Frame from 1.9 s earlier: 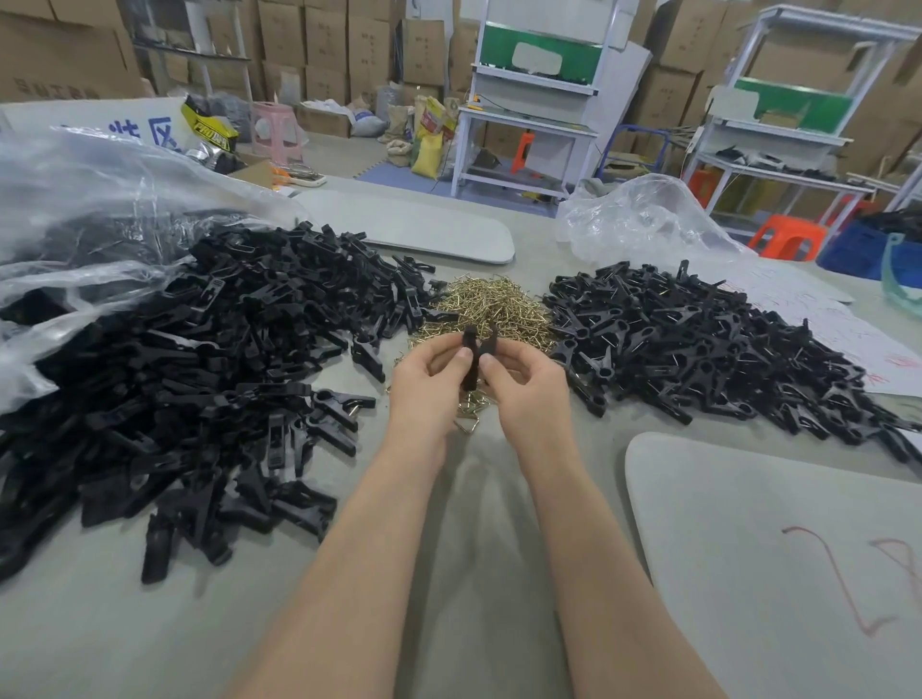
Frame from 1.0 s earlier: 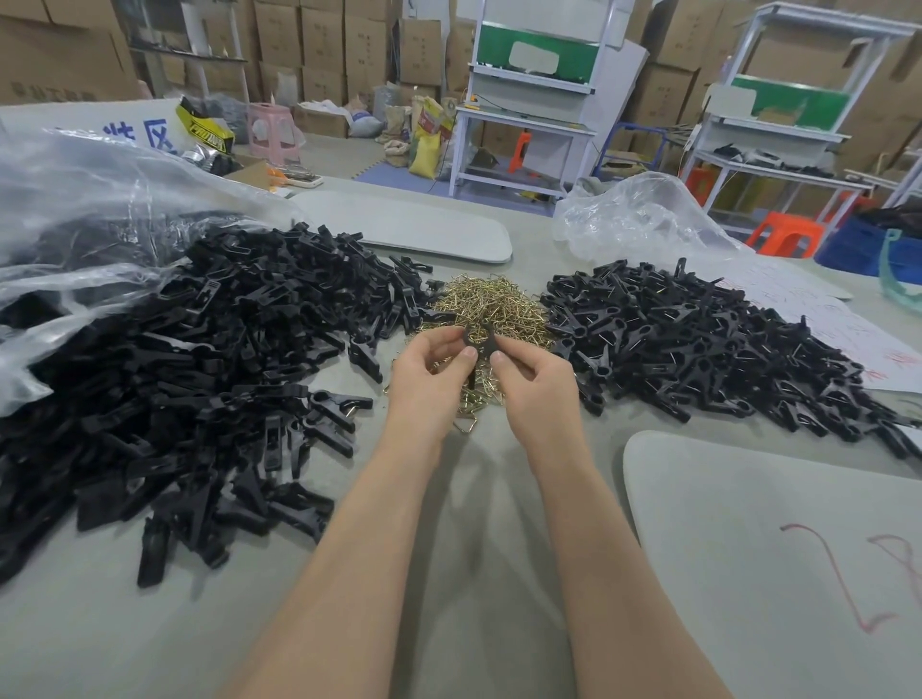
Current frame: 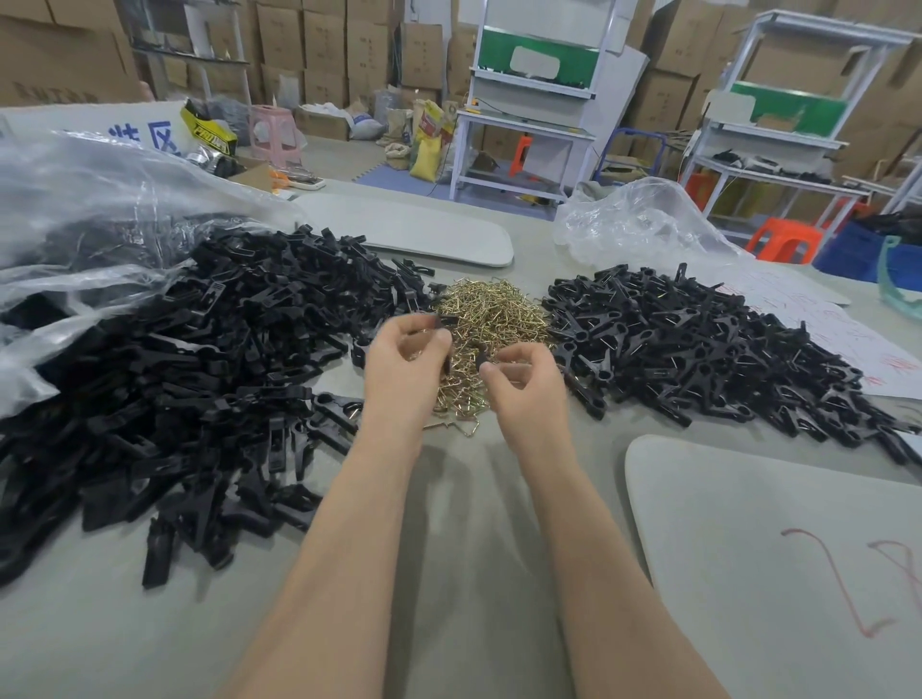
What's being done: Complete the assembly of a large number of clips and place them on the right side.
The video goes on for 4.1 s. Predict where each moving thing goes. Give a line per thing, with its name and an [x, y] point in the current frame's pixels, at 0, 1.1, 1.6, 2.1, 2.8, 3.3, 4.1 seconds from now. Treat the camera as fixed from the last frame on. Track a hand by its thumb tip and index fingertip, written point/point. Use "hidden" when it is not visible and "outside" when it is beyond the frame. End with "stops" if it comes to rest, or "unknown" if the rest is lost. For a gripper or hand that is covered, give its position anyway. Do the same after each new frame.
black plastic clip half: [439, 323] [302, 292] [308, 280] [337, 298] [466, 358] stops
black plastic clip half: [340, 405] hidden hidden hidden [481, 358] stops
left hand: [444, 329]/[437, 316] [312, 294]/[294, 286] [316, 282]/[295, 272] [342, 296]/[331, 286] [473, 360]/[471, 348] [467, 365]/[466, 348] [463, 359]/[464, 342]
right hand: [480, 363]/[491, 352] [493, 335]/[542, 312] unknown

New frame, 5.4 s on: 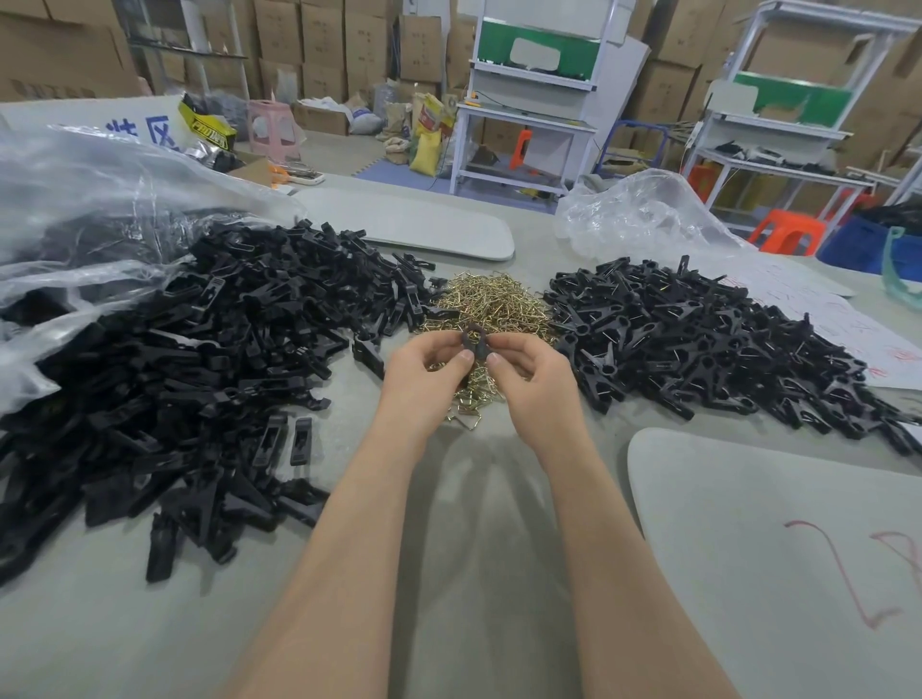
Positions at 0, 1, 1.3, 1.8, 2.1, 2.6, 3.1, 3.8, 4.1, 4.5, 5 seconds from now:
black plastic clip half: [471, 352] [471, 355] [481, 354] [422, 314] [432, 321] [489, 355] [501, 378] [525, 381] [522, 375] [500, 389] hidden
black plastic clip half: [483, 350] [479, 352] [488, 359] [429, 308] [440, 315] [487, 345] [503, 367] [520, 371] [515, 368] [507, 378] hidden
brass wire spring: hidden hidden hidden [468, 414] [475, 415] [538, 344] [519, 371] [531, 367] hidden hidden hidden
left hand: [467, 355]/[471, 334] [465, 350]/[465, 339] [477, 343]/[476, 334] [421, 327]/[420, 322] [433, 324]/[435, 328] [484, 364]/[483, 339] [496, 386]/[507, 366] [523, 395]/[522, 378] [527, 382]/[527, 358] [511, 396]/[516, 355] [299, 327]/[302, 316]
right hand: [489, 356]/[485, 337] [492, 354]/[480, 336] [492, 356]/[479, 345] [461, 414]/[466, 406] [461, 411]/[471, 405] [535, 346]/[535, 335] [521, 363]/[523, 364] [528, 344]/[475, 402] [513, 343]/[488, 373] [492, 366]/[491, 371] [367, 364]/[356, 339]

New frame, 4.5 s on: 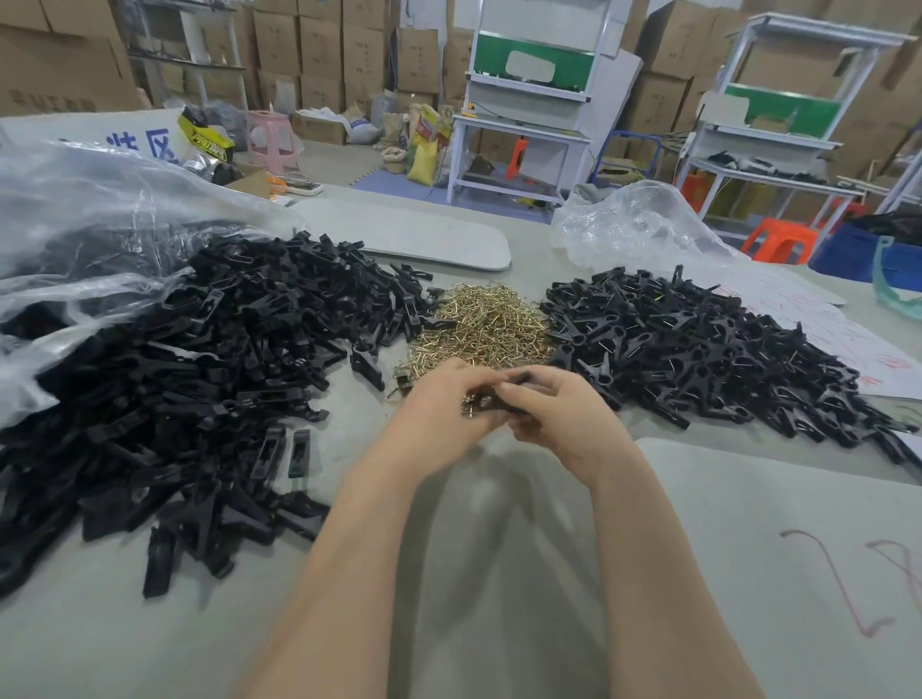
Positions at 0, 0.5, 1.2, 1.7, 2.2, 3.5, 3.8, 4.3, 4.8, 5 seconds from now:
black plastic clip half: hidden hidden [459, 345] [461, 362] [466, 359] [476, 359] [464, 348] [405, 333] [454, 340] [478, 346]
black plastic clip half: [366, 370] [366, 371] [470, 345] [479, 362] [492, 360] [485, 358] [473, 344] [415, 334] [463, 345] [487, 348]
brass wire spring: hidden hidden hidden hidden hidden hidden hidden [476, 389] [505, 363] [514, 358]
left hand: [508, 407]/[513, 367] [298, 340]/[301, 329] [467, 359]/[464, 351] [454, 360]/[460, 352] [466, 360]/[480, 352] [474, 346]/[472, 346] [449, 335]/[453, 339] [407, 336]/[418, 349] [459, 350]/[459, 354] [478, 357]/[476, 360]
right hand: [489, 378]/[488, 383] [366, 376]/[354, 351] [465, 374]/[469, 348] [486, 364]/[479, 348] [503, 360]/[501, 341] [494, 356]/[479, 346] [485, 356]/[494, 358] [473, 387]/[471, 390] [513, 355]/[508, 350] [520, 348]/[518, 348]

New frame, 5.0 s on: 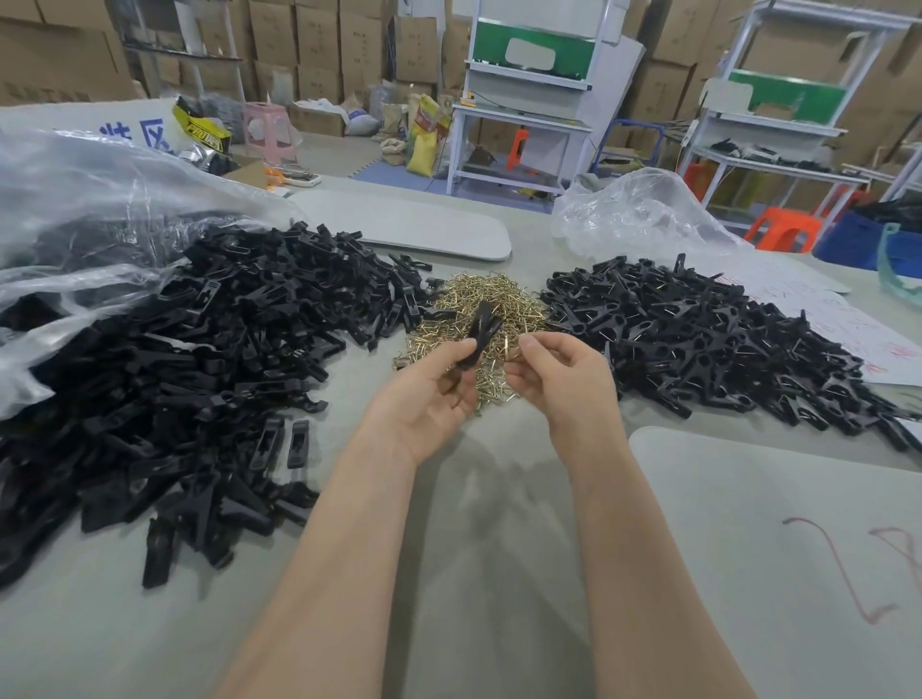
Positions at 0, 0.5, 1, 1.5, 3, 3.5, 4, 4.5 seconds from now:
black plastic clip half: [477, 334] [440, 323] [396, 312] [396, 315] [484, 383] [490, 381] [496, 384] [526, 380]
black plastic clip half: [486, 336] [448, 322] [407, 309] [408, 312] [484, 368] [489, 368] [494, 370] [525, 364]
brass wire spring: [513, 346] [526, 350] [616, 351] [742, 426] stops
brass wire spring: hidden hidden hidden [458, 401] [518, 359] [509, 365] [509, 371] hidden
left hand: [477, 346]/[475, 349] [453, 334]/[441, 327] [407, 322]/[400, 326] [408, 323]/[400, 325] [475, 382]/[480, 369] [479, 382]/[486, 369] [485, 385]/[490, 372] [529, 392]/[532, 376]
right hand: [520, 337]/[517, 337] [528, 346]/[523, 338] [624, 353]/[634, 343] [452, 403]/[460, 387] [528, 354]/[526, 346] [511, 355]/[515, 363] [510, 360]/[514, 367] [517, 354]/[476, 386]

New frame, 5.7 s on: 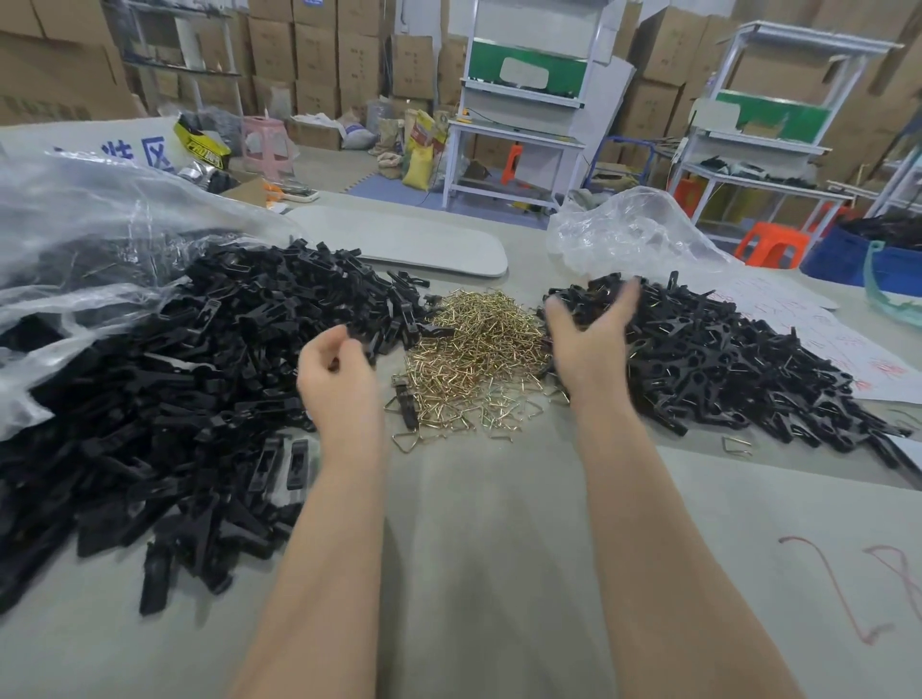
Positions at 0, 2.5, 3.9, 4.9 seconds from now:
black plastic clip half: hidden [370, 338] [469, 363] [455, 341]
black plastic clip half: hidden [440, 323] [489, 376] [465, 340]
left hand: [348, 344]/[346, 325] [361, 317]/[375, 318] [479, 359]/[483, 355] [466, 361]/[457, 358]
right hand: [543, 300]/[616, 277] [428, 322]/[432, 354] [486, 367]/[478, 358] [526, 366]/[525, 358]

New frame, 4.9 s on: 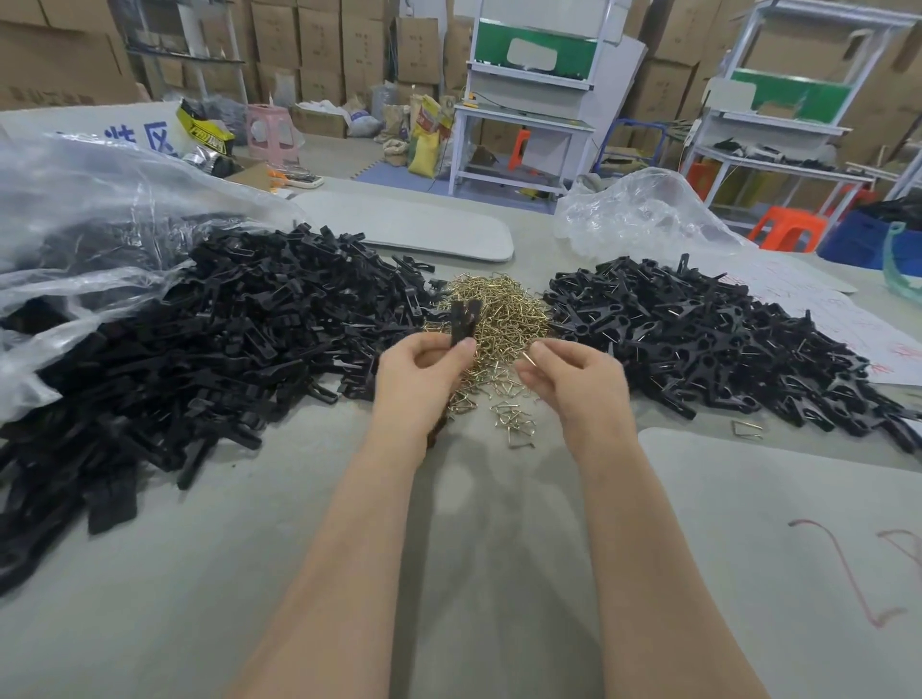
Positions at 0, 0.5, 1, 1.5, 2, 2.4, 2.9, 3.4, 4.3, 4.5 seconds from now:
black plastic clip half: [460, 323] [500, 367] [517, 383] [525, 375] [518, 376] hidden hidden hidden hidden hidden
black plastic clip half: [470, 321] [499, 352] [515, 368] [521, 362] [513, 364] hidden hidden hidden hidden hidden
black plastic clip half: hidden hidden hidden hidden hidden [408, 332] [340, 342] [479, 335] [450, 360] [451, 352]
black plastic clip half: hidden hidden hidden hidden hidden hidden [421, 408] [500, 342] [482, 315] [496, 315]
left hand: [470, 343]/[461, 340] [488, 370]/[488, 346] [509, 392]/[513, 377] [533, 383]/[528, 353] [525, 380]/[528, 359] [423, 324]/[416, 290] [339, 339]/[341, 317] [489, 334]/[506, 333] [437, 329]/[444, 348] [442, 321]/[454, 338]
right hand: [531, 348]/[531, 340] [527, 344]/[531, 344] [518, 355]/[533, 363] [535, 336]/[486, 371] [528, 340]/[477, 375] [586, 313]/[654, 294] [412, 426]/[407, 397] [490, 337]/[476, 329] [494, 336]/[485, 319] [489, 337]/[495, 335]

